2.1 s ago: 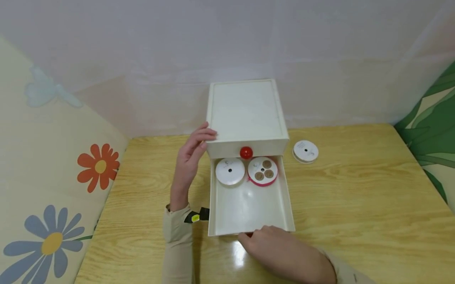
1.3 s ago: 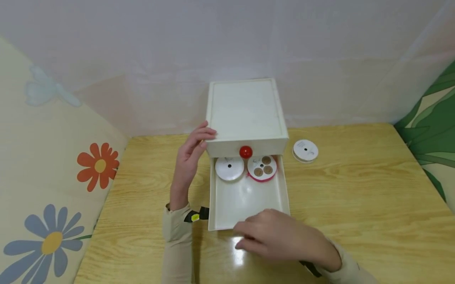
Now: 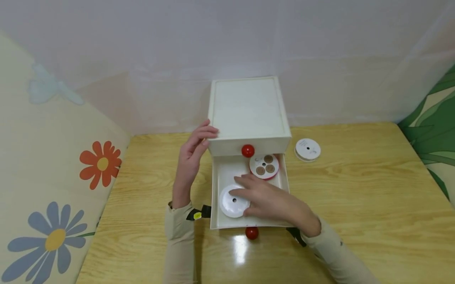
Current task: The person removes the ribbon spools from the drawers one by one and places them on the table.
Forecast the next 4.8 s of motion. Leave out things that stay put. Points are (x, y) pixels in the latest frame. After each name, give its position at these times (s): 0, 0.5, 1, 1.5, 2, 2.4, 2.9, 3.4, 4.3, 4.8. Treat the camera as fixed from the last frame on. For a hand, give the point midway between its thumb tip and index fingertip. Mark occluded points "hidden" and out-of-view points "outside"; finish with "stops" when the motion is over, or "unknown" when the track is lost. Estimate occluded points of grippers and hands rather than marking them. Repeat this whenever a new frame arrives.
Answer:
white spool of pale yellow ribbon: (235, 201) (231, 205) (231, 205) (234, 200) (258, 183) (286, 166) (312, 151) (323, 136) (334, 128) (335, 135)
right hand: (230, 203) (226, 209) (226, 212) (231, 208) (256, 192) (287, 177) (310, 160) (323, 144) (329, 133) (331, 137)

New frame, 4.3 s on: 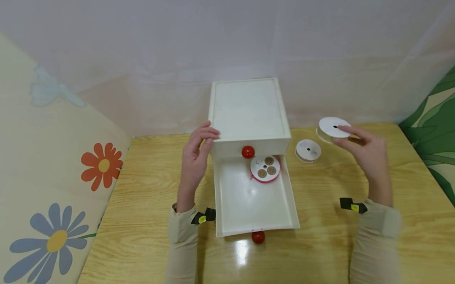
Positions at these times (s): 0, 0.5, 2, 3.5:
white spool of pale yellow ribbon: (334, 129) (336, 136) (327, 148) (324, 150)
right hand: (330, 134) (332, 138) (319, 151) (302, 144)

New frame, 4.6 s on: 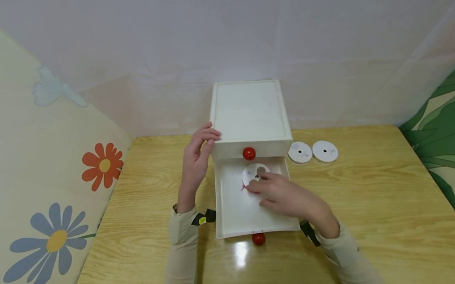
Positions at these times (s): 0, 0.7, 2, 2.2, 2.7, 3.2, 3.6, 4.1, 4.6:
red ribbon spool with brown dots: (257, 177) (250, 193) (248, 190) (249, 189) (256, 183) (257, 179) (265, 171) (280, 163) (313, 149)
right hand: (247, 196) (244, 199) (241, 195) (241, 193) (248, 187) (249, 187) (257, 180) (272, 172) (305, 155)

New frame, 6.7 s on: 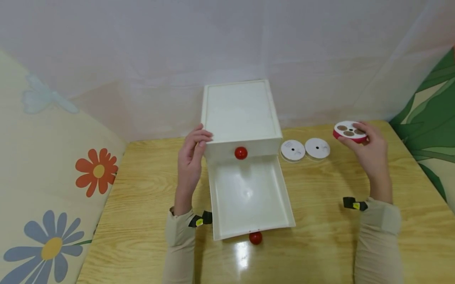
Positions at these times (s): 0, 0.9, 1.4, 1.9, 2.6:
red ribbon spool with brown dots: (350, 132) (347, 143) (345, 147) (345, 150) (343, 152)
right hand: (341, 129) (338, 139) (336, 143) (335, 149) (335, 147)

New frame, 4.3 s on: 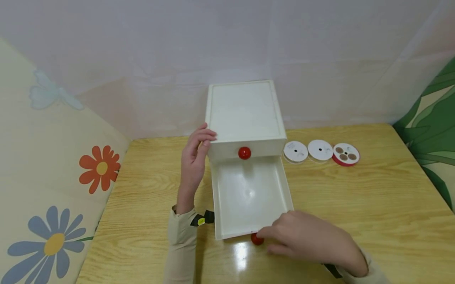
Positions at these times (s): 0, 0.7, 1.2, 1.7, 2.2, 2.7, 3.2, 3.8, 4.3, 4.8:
white middle drawer with red knob: (252, 199) (252, 194) (248, 185) (245, 179) (246, 171) (246, 168) (246, 166) stops
right hand: (256, 248) (249, 243) (237, 213) (233, 201) (234, 184) (235, 179) (235, 175) (237, 170) (239, 169) (243, 176)

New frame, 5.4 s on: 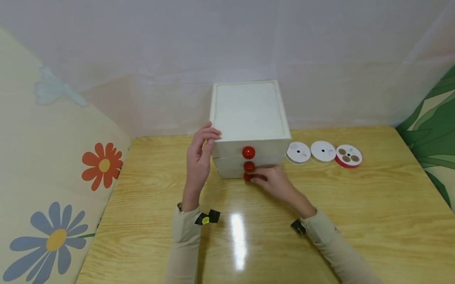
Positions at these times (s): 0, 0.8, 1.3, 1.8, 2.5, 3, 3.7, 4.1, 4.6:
white bottom drawer with red knob: (248, 174) (249, 175) (248, 177) (249, 182) (250, 189) (252, 192) stops
right hand: (241, 179) (241, 180) (240, 185) (240, 196) (242, 211) (243, 219) (244, 230) (245, 206) (250, 189)

